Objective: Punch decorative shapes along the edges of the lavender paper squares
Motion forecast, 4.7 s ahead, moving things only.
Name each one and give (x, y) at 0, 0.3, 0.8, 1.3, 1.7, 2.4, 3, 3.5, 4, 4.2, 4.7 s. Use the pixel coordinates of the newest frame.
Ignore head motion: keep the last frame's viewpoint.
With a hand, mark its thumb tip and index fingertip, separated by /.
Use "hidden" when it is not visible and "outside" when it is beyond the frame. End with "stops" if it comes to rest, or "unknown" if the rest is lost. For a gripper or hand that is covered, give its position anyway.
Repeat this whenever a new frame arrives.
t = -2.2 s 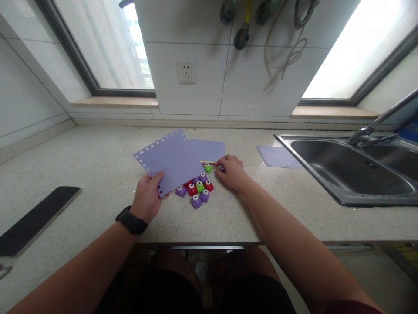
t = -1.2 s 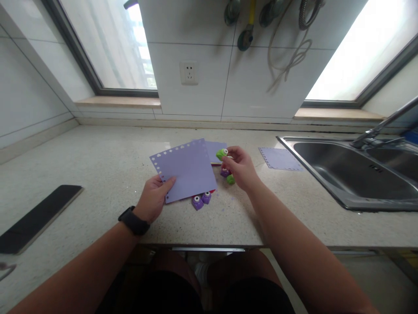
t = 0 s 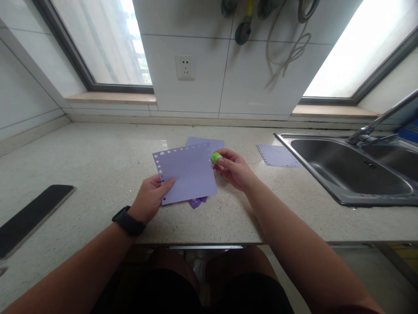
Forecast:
green craft punch: (216, 158) (216, 159) (213, 164) (211, 167) (211, 167) (212, 167) (214, 171) (215, 171) (215, 173) (215, 172) (227, 157)
right hand: (216, 159)/(216, 156) (215, 161)/(215, 158) (212, 166)/(210, 160) (211, 168)/(210, 164) (210, 175)/(210, 164) (210, 173)/(208, 165) (210, 177)/(215, 169) (210, 177)/(217, 170) (208, 179)/(218, 171) (208, 179)/(217, 171) (224, 159)/(224, 157)

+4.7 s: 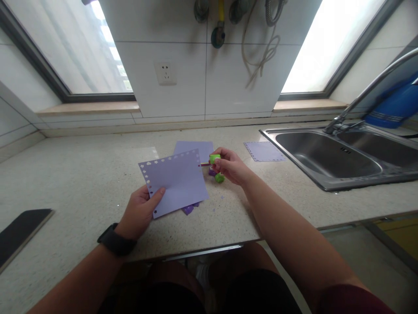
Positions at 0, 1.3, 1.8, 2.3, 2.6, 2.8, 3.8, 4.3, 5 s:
lavender paper square with punched edges: (174, 182) (168, 176) (167, 176) (165, 173) (166, 175) stops
green craft punch: (215, 159) (208, 162) (206, 165) (203, 174) stops
left hand: (167, 189)/(168, 185) (162, 184)/(161, 181) stops
right hand: (212, 161)/(212, 159) (209, 157)/(208, 162) (208, 160)/(207, 169) (203, 169)/(204, 174) (201, 170)/(204, 173) (201, 169)/(205, 172) (212, 160)/(206, 158) (209, 160)/(206, 157) (216, 163)/(212, 172)

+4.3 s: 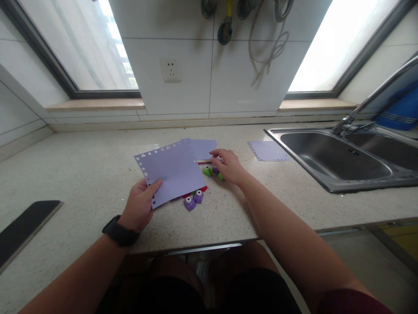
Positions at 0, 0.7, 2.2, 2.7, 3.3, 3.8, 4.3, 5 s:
right hand: (212, 158)/(209, 155) (219, 161)/(215, 170) (220, 163)/(219, 171) (219, 163)/(219, 172) (218, 164)/(218, 173) (218, 165)/(218, 173) (218, 165)/(215, 172) (215, 157)/(209, 153)

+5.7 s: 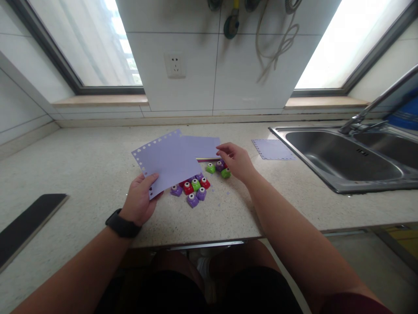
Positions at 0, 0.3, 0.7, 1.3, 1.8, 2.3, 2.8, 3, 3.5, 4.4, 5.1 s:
lavender paper square with punched edges: (167, 162) (167, 163) (168, 162) (167, 161) (159, 157) (155, 157) (157, 157) (156, 156) (157, 156) (159, 157) (161, 159)
green craft punch: hidden hidden hidden hidden (187, 169) (187, 169) (187, 169) (187, 169) (194, 164) (205, 157) (203, 160)
left hand: (161, 174)/(156, 174) (162, 174)/(157, 173) (162, 175)/(157, 174) (161, 174)/(156, 175) (157, 173)/(147, 177) (155, 172)/(145, 176) (154, 173)/(145, 178) (154, 172)/(144, 178) (154, 172)/(146, 177) (155, 171)/(148, 175) (156, 171)/(150, 174)
right hand: (219, 152)/(216, 149) (221, 149)/(220, 151) (222, 150)/(220, 152) (222, 151)/(219, 152) (216, 157)/(214, 156) (212, 162)/(208, 159) (202, 172)/(194, 163) (201, 173)/(193, 164) (187, 176)/(187, 172) (208, 160)/(207, 156) (208, 164)/(206, 158)

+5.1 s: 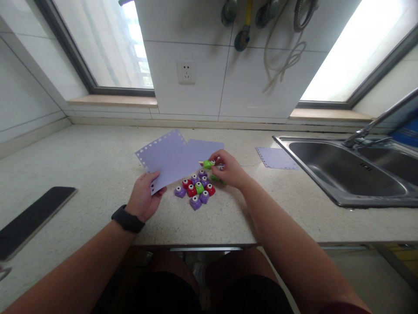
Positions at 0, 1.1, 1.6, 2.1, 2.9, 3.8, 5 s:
lavender paper square with punched edges: (168, 160) (185, 172) stops
green craft punch: (208, 164) (219, 157) (216, 158) (212, 162) (213, 162) (209, 171) (215, 167)
left hand: (163, 172)/(156, 175) (175, 178)/(177, 173) stops
right hand: (213, 169)/(211, 162) (217, 162)/(222, 153) (217, 159)/(218, 154) (215, 161)/(215, 160) (215, 161)/(215, 159) (209, 174)/(208, 168) (213, 167)/(212, 164)

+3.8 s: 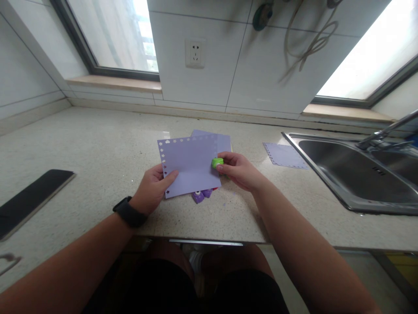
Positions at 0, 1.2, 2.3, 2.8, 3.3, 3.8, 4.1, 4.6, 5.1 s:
lavender paper square with punched edges: (190, 165) (189, 163) (182, 157) (183, 157) (184, 157) (184, 157) (184, 158) (173, 149) (175, 150)
left hand: (180, 172)/(181, 167) (177, 170)/(178, 165) (174, 166)/(174, 161) (174, 166)/(174, 161) (175, 166)/(175, 161) (175, 166)/(174, 161) (175, 166)/(175, 161) (168, 161)/(161, 163) (169, 162)/(163, 163)
right hand: (216, 167)/(215, 160) (221, 160)/(218, 157) (213, 160)/(209, 158) (214, 162)/(211, 160) (213, 161)/(210, 159) (213, 162)/(210, 160) (213, 163)/(211, 160) (214, 161)/(215, 161) (218, 163)/(208, 161)

